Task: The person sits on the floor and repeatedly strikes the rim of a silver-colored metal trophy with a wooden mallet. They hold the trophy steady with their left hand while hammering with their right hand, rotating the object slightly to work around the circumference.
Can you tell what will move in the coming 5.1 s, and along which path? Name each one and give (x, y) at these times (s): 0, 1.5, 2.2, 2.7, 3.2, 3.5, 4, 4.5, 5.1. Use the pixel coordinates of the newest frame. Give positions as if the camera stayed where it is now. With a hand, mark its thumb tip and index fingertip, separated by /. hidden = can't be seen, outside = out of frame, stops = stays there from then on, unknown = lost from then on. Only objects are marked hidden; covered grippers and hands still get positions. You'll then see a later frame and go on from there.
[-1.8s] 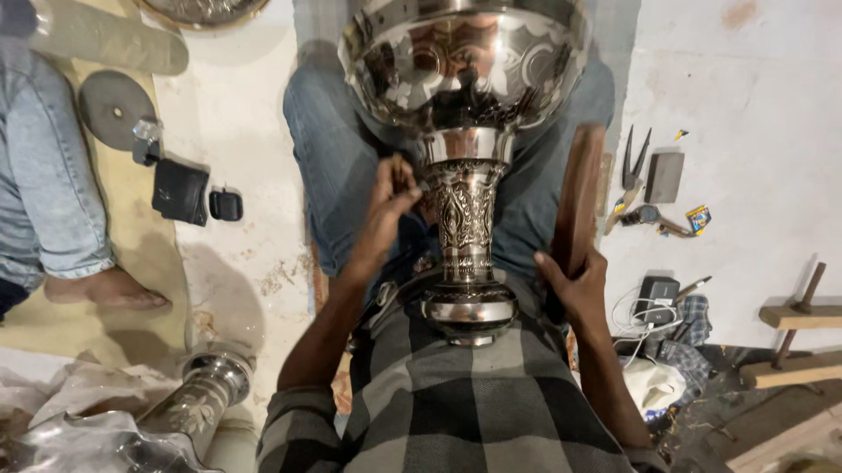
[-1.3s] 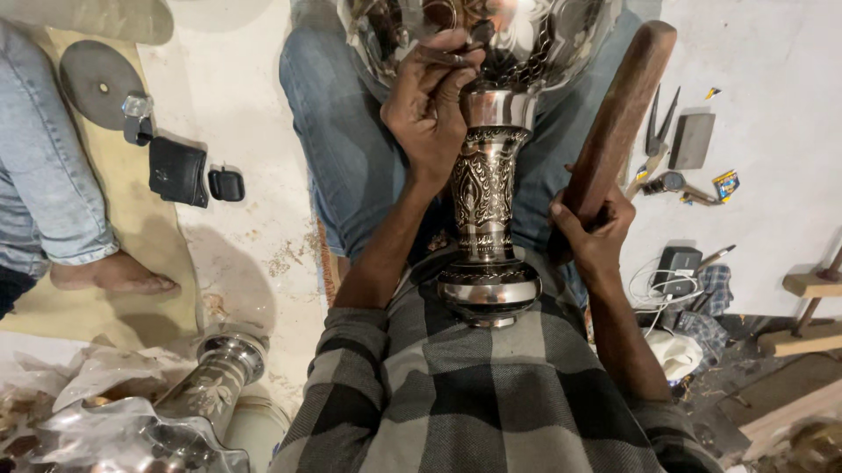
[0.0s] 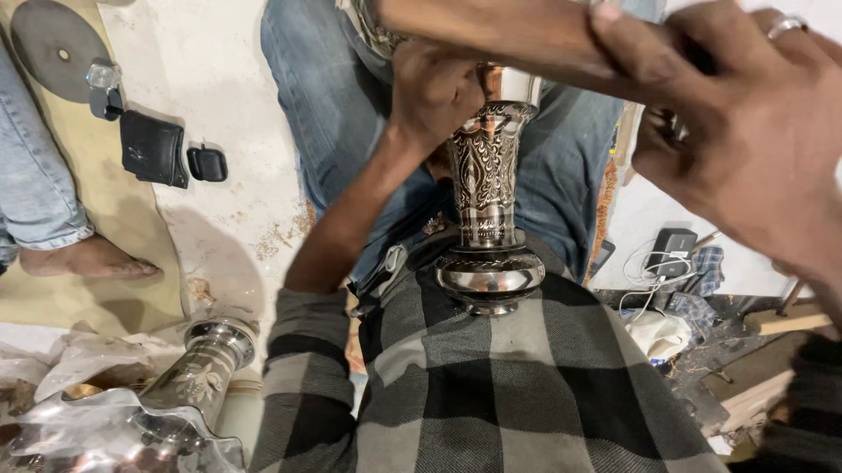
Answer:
engraved silver metal trophy: (492, 118) (483, 122) (477, 118) (479, 111) (478, 111) (482, 107) (488, 107) (490, 100) (489, 100)
wooden stick mallet: (579, 46) (678, 85) (597, 77) (652, 110) (596, 79) (585, 46) (521, 67) (491, 50) (518, 46)
left hand: (476, 54)/(487, 39) (520, 62)/(534, 37) (498, 57)/(506, 35) (487, 40)/(530, 45) (493, 54)/(505, 37) (459, 56)/(476, 41) (449, 77)/(445, 84) (438, 69)/(435, 63) (464, 81)/(459, 77)
right hand: (650, 117)/(614, 23) (632, 160)/(657, 107) (628, 158)/(654, 78) (597, 170)/(650, 135) (645, 150)/(664, 101) (645, 124)/(620, 37) (634, 95)/(546, 46) (578, 63)/(472, 29) (591, 53)/(504, 32)

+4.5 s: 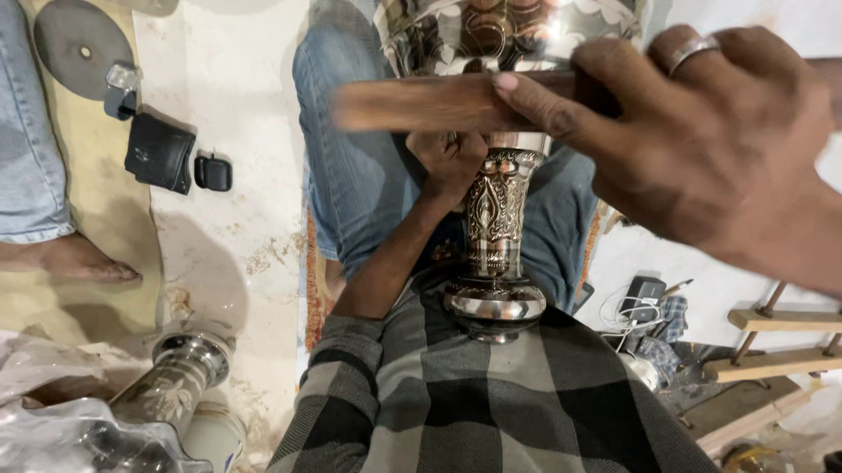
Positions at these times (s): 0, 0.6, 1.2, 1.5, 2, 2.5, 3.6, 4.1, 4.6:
wooden stick mallet: (539, 102) (557, 102) (567, 90) (563, 98) (546, 87) (607, 109) (602, 173) (640, 121) (620, 100)
left hand: (464, 111)/(463, 105) (486, 123)/(481, 120) (474, 104)/(470, 92) (479, 111)/(472, 98) (496, 107)/(496, 96) (530, 102)/(546, 91) (521, 79)/(552, 95) (492, 93)/(528, 79) (487, 84)/(493, 72)
right hand: (608, 120)/(529, 85) (614, 114)/(549, 90) (629, 135)/(596, 67) (599, 114)/(534, 66) (637, 122)/(589, 67) (650, 182)/(669, 125) (589, 223)/(623, 189) (669, 183)/(706, 116) (677, 164)/(663, 92)

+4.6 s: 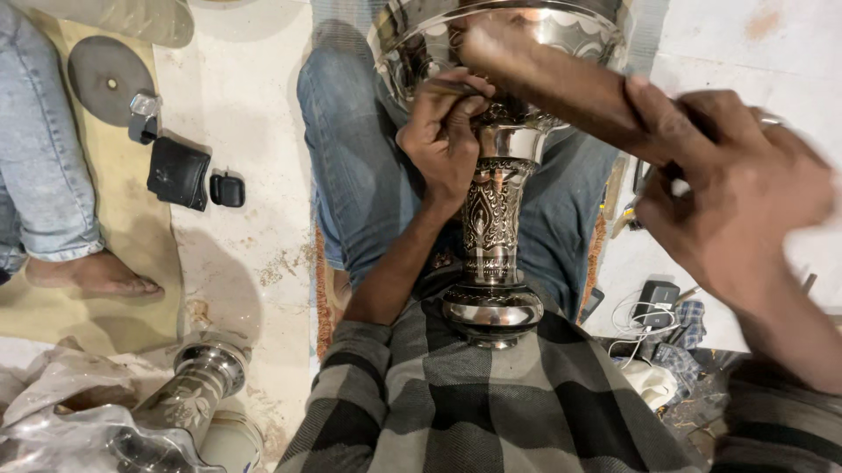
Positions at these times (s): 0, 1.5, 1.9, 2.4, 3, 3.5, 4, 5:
engraved silver metal trophy: (500, 147) (503, 143) (502, 150) (511, 152) (508, 148) (504, 150) (498, 152) (507, 173)
wooden stick mallet: (599, 105) (643, 72) (594, 177) (611, 204) (641, 182) (590, 157) (589, 147) (599, 172)
small metal chisel: (471, 89) (476, 68) hidden hidden hidden hidden hidden hidden
left hand: (474, 94)/(478, 83) (477, 74)/(482, 50) (538, 104)/(575, 86) (528, 120)/(572, 129) (533, 101)/(566, 116) (491, 101)/(540, 99) (492, 109)/(514, 101) (531, 121)/(573, 121)
right hand: (661, 166)/(638, 96) (592, 156)/(612, 106) (537, 233)/(558, 212) (546, 211)/(600, 199) (564, 218)/(602, 194) (589, 220)/(625, 177) (609, 204)/(628, 139) (534, 233)/(556, 222)

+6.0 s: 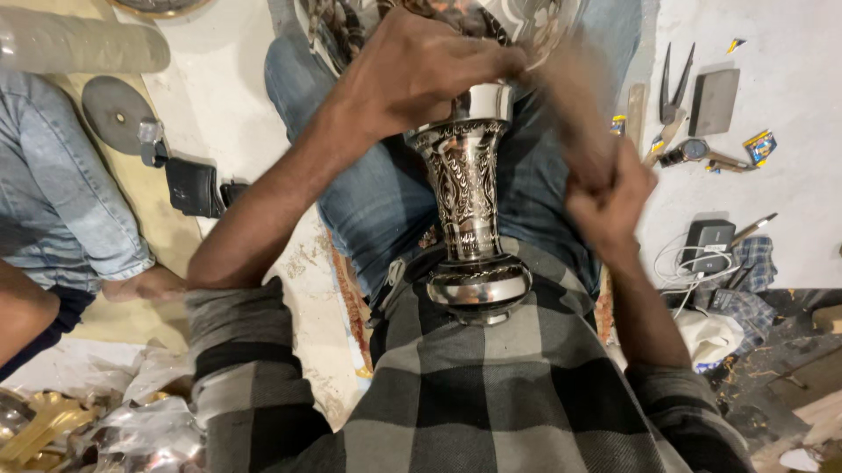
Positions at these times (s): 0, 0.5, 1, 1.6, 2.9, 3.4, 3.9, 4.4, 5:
wooden stick mallet: (581, 121) (531, 63) (471, 93) (442, 74) (566, 77) (584, 89) (565, 90) (555, 150) (560, 79)
left hand: (468, 55)/(519, 58) (442, 86)/(448, 82) (433, 91)/(441, 92) (430, 98)/(421, 103) (475, 72)/(486, 33) (461, 68)/(486, 67) (463, 83)/(525, 66) (468, 108)/(526, 95) (463, 77)/(491, 73)
right hand: (579, 167)/(596, 156) (631, 126)/(648, 102) (597, 100)/(618, 88) (587, 91)/(598, 55) (517, 160)/(538, 143) (549, 149)/(579, 131) (508, 155)/(524, 151) (515, 146)/(537, 149) (568, 152)/(587, 132)

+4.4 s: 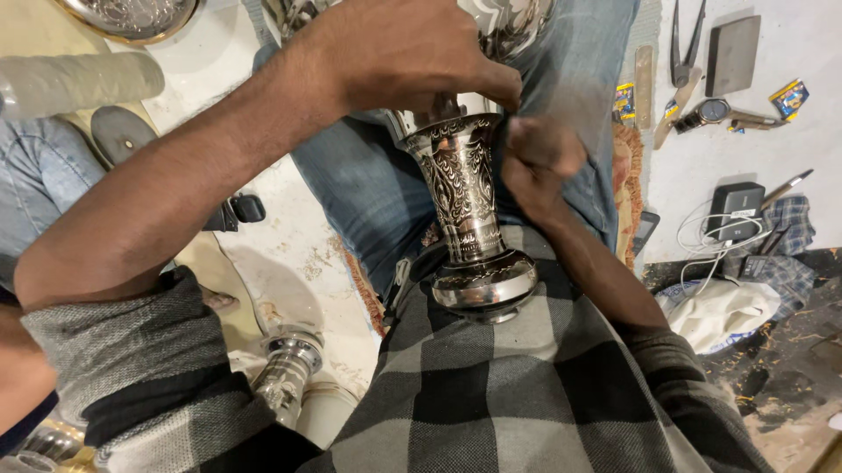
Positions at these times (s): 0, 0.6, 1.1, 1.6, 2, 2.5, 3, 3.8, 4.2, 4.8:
wooden stick mallet: (553, 131) (547, 59) (522, 54) (587, 115) (577, 83) (546, 108) (613, 99) (422, 53) (453, 11) (372, 44)
left hand: (449, 104)/(508, 84) (439, 73)/(466, 67) (407, 87)/(415, 69) (439, 90)/(491, 77) (444, 88)/(495, 72) (457, 89)/(494, 84) (459, 59)/(497, 47) (392, 87)/(399, 91) (394, 57)/(375, 41) (408, 77)/(407, 97)
right hand: (510, 132)/(534, 133) (563, 136)/(581, 112) (587, 116)/(609, 103) (536, 119)/(562, 112) (513, 128)/(529, 125) (519, 126)/(549, 116) (549, 131)/(568, 122) (575, 63)/(562, 13) (581, 51)/outside (548, 58)/(530, 1)

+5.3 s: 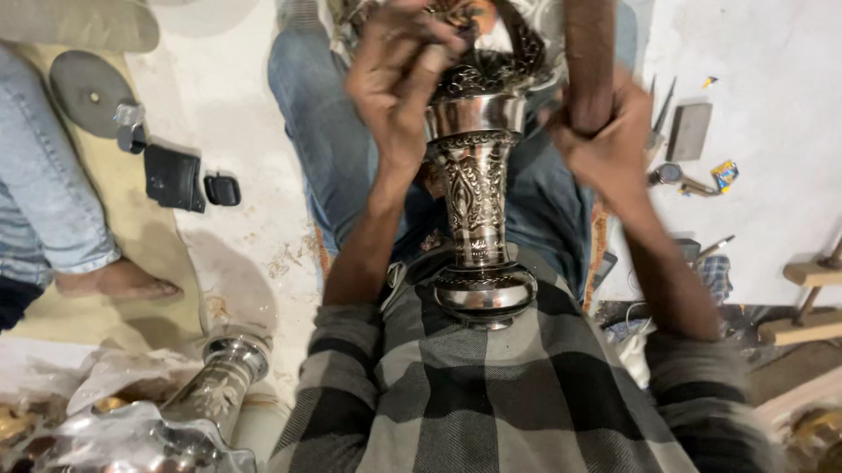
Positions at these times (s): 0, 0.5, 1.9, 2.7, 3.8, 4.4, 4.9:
wooden stick mallet: (591, 53) (627, 73) (571, 56) (481, 64) (509, 39) (406, 98) (391, 111)
left hand: (439, 51)/(431, 28) (497, 86)/(505, 43) (448, 50)/(474, 37) (426, 91)/(436, 82) (428, 73)/(452, 59) (434, 103)/(432, 116) (434, 92)/(438, 91)
right hand: (543, 108)/(565, 92) (581, 141)/(600, 130) (630, 127)/(672, 110) (599, 106)/(623, 57) (612, 113)/(637, 54) (543, 96)/(533, 46) (497, 77)/(518, 58)

